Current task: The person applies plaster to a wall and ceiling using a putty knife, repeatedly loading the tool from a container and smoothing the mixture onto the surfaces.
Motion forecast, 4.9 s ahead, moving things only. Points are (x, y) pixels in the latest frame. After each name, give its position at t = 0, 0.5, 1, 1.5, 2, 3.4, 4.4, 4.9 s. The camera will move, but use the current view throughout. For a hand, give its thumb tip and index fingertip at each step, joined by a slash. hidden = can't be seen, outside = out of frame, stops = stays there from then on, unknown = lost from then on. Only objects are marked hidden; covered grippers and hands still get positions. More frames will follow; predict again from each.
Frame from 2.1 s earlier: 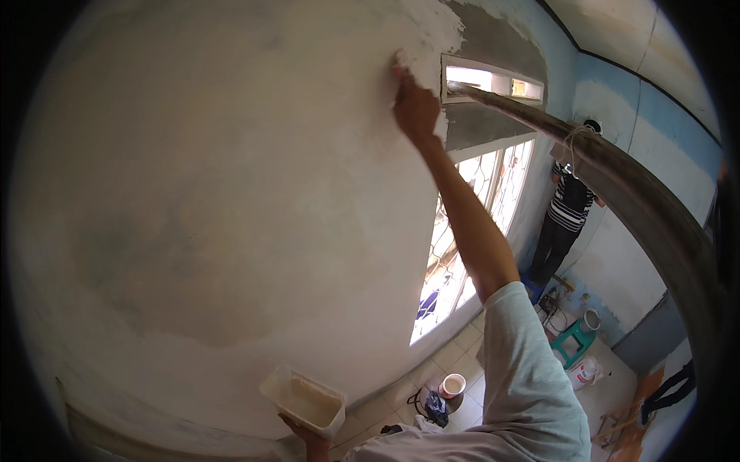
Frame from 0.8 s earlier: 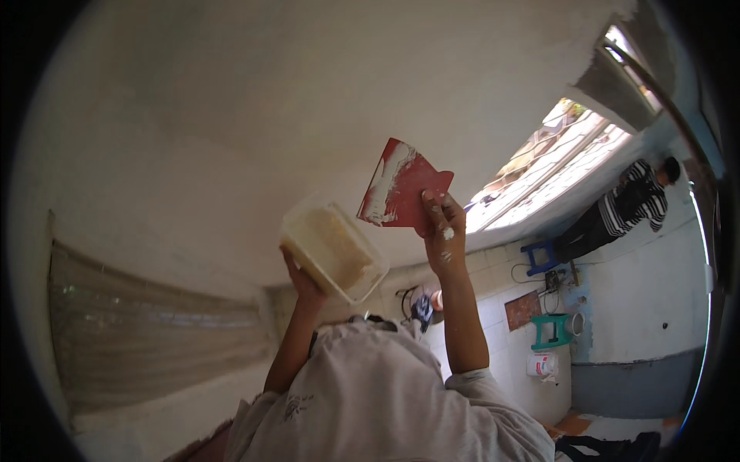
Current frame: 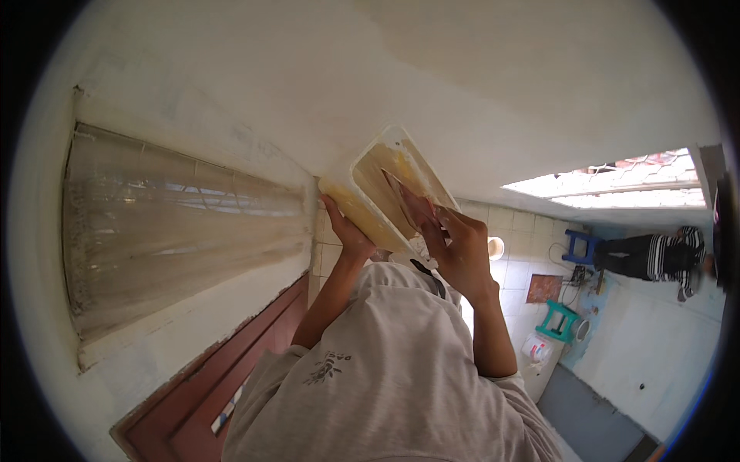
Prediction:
red plastic putty scraper: (410, 204) (401, 213) (392, 214) (413, 215) (400, 230) (368, 248) (355, 237) (349, 239)
translucent rectangular plaster container: (387, 193) (383, 212) (383, 220) (379, 226) (380, 226) (353, 246) (352, 239) (336, 238)
left hand: (319, 196)/(353, 170) (322, 204)/(360, 180) (320, 199)/(364, 183) (322, 198)/(361, 177) (312, 215)/(346, 190) (352, 210)/(377, 190) (345, 214)/(372, 194) (329, 213)/(357, 192)
right hand: (426, 224)/(424, 206) (404, 221)/(399, 205) (393, 227)/(393, 225) (423, 237)/(422, 218) (403, 245)/(402, 234) (384, 274)/(382, 257) (371, 261)/(372, 229) (369, 260)/(372, 240)

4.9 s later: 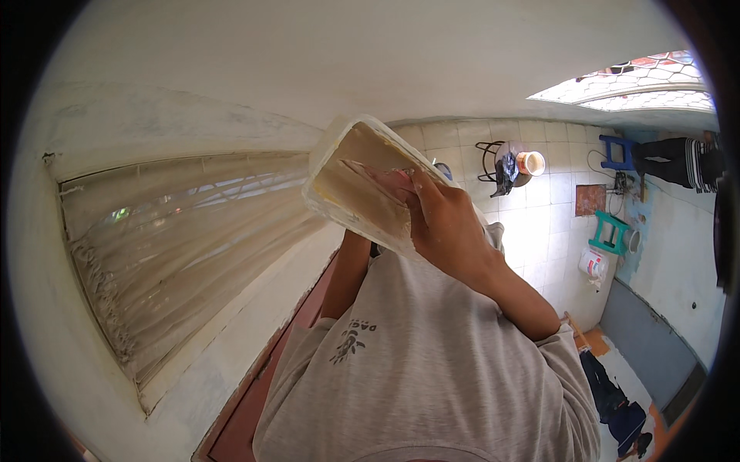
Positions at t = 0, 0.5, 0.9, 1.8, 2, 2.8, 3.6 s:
red plastic putty scraper: (384, 181) (376, 180) (377, 181) (367, 198) (378, 197) (573, 92) hidden
translucent rectangular plaster container: (370, 185) (371, 184) (380, 186) (360, 190) (372, 187) (420, 119) (436, 91)
left hand: (353, 158)/(379, 127) (350, 160)/(375, 129) (350, 159)/(379, 129) (335, 159)/(373, 127) (330, 155)/(367, 126) (369, 117)/(395, 95) (406, 96)/(422, 72)
right hand: (414, 200)/(411, 177) (409, 199)/(402, 177) (399, 195)/(393, 169) (395, 214)/(385, 186) (406, 209)/(396, 179) (589, 110)/(573, 92) unknown

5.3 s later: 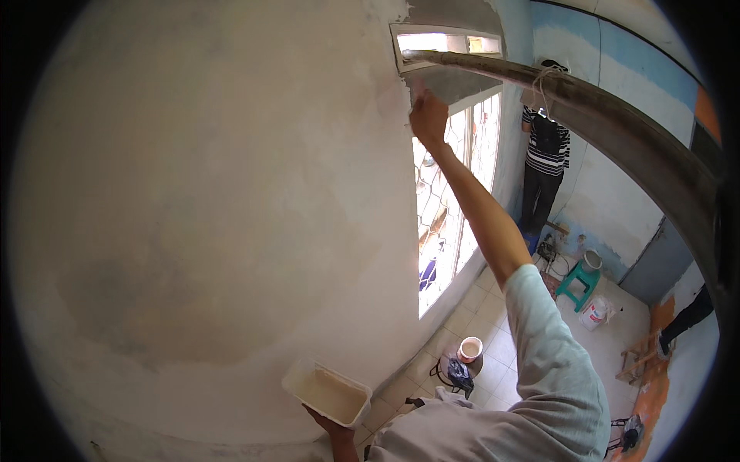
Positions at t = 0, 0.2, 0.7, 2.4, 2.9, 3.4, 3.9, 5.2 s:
red plastic putty scraper: (417, 89) (341, 116) (383, 78) (389, 82) (331, 315) (340, 379) (315, 406) (324, 415)
translucent rectangular plaster container: (328, 393) (335, 393) (344, 390) (336, 385) (337, 381) (343, 404) (328, 412) (331, 425)
left hand: (331, 402)/(309, 388) (344, 406)/(316, 391) (345, 401)/(326, 386) (310, 403)/(324, 380) (306, 399)/(319, 376) (311, 415)/(314, 397) (296, 434)/(309, 410) (291, 434)/(308, 411)
right hand: (408, 102)/(405, 88) (348, 137)/(350, 111) (381, 99)/(384, 75) (390, 104)/(387, 77) (346, 312)/(348, 313) (353, 379)/(353, 373) (325, 407)/(329, 405) (336, 420)/(329, 412)

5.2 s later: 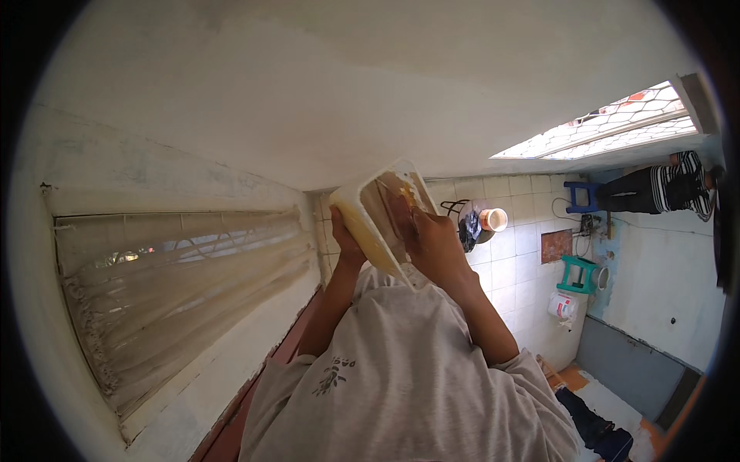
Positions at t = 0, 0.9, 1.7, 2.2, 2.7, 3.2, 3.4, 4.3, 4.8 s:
red plastic putty scraper: (398, 210) (370, 214) (358, 218) (350, 226) (358, 246) (429, 196) (442, 178) (569, 38) (613, 3)
translucent rectangular plaster container: (383, 219) (354, 222) (361, 232) (360, 236) (350, 226) (351, 215) (348, 204) (377, 179) (377, 181)
left hand: (327, 206)/(364, 186) (316, 198)/(350, 181) (305, 205)/(344, 200) (310, 204)/(347, 207) (312, 203)/(349, 210) (314, 195)/(350, 202) (318, 185)/(352, 192) (353, 166)/(384, 171) (365, 165)/(395, 168)
right hand: (409, 227)/(404, 209) (387, 243)/(377, 208) (377, 242)/(371, 202) (366, 236)/(363, 208) (379, 254)/(377, 228) (445, 211)/(444, 192) (458, 193)/(450, 180) (566, 58)/(571, 28) (603, 30)/(620, 13)

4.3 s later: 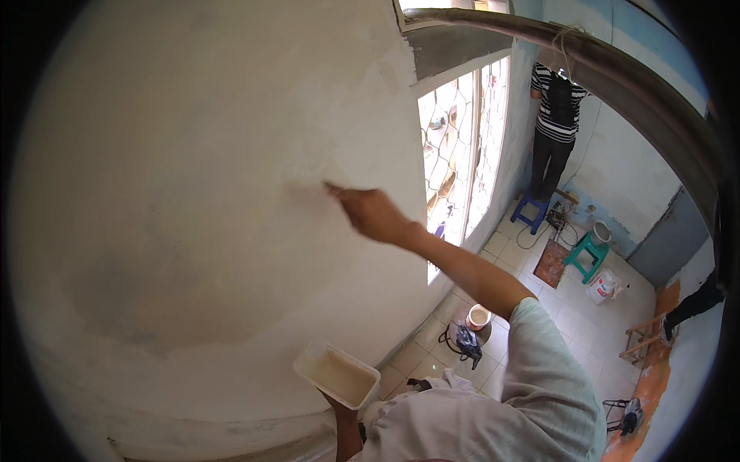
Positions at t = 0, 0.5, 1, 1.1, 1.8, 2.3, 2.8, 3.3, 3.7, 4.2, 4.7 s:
red plastic putty scraper: (333, 189) (330, 119) (341, 89) (325, 145) (331, 183) (325, 103) (352, 82) (306, 341) (298, 423) (288, 445) (303, 457)
translucent rectangular plaster container: (336, 374) (337, 375) (341, 375) (342, 375) (346, 367) (347, 366) (343, 360) (311, 391) (319, 430) (318, 438) (315, 447)
left hand: (313, 376)/(337, 366) (321, 370)/(343, 359) (325, 364)/(346, 351) (327, 367)/(347, 353) (330, 368)/(347, 352) (333, 363)/(349, 346) (324, 360)/(339, 341) (281, 409)/(286, 381) (283, 440)/(284, 416) outside/(288, 427) outside/(280, 440)
right hand: (345, 204)/(326, 182) (346, 149)/(340, 120) (356, 119)/(348, 88) (346, 176)/(326, 147) (357, 192)/(330, 173) (336, 142)/(334, 108) (363, 113)/(359, 77) (319, 332)/(319, 336) (316, 416)/(309, 416) (296, 439)/(283, 436) (310, 451)/(296, 446)

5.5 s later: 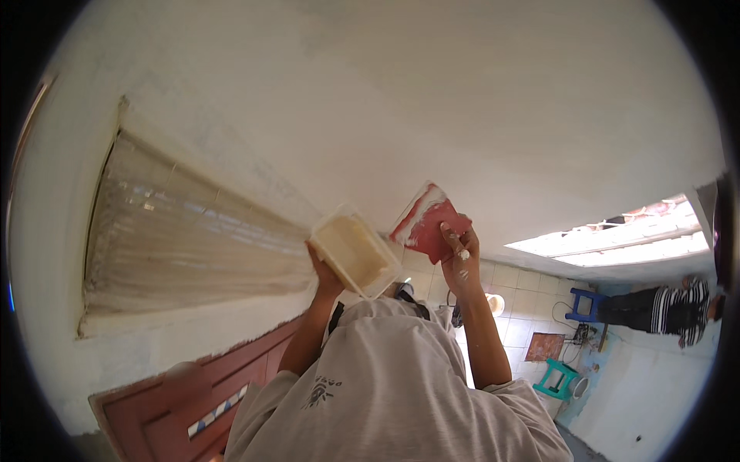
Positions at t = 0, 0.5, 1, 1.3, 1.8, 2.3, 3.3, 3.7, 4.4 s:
red plastic putty scraper: (429, 223) (484, 200) (517, 211) (515, 160) (491, 196) (483, 203) (462, 253) (411, 258) (400, 267)
translucent rectangular plaster container: (354, 252) (367, 247) (355, 257) (354, 249) (364, 248) (351, 256) (382, 267) (371, 256) (367, 266)
left hand: (310, 247)/(337, 229) (328, 239)/(355, 225) (342, 263)/(338, 240) (344, 251)/(340, 230) (376, 262)/(359, 237) (330, 261)/(348, 241) (344, 251)/(370, 235) (325, 255)/(358, 235) (316, 259)/(349, 239)
right hand: (443, 230)/(442, 217) (488, 199)/(485, 193) (528, 222)/(521, 213) (544, 172)/(533, 165) (502, 197)/(495, 196) (503, 207)/(492, 201) (480, 256)/(482, 249) (423, 260)/(427, 258) (410, 269)/(414, 268)

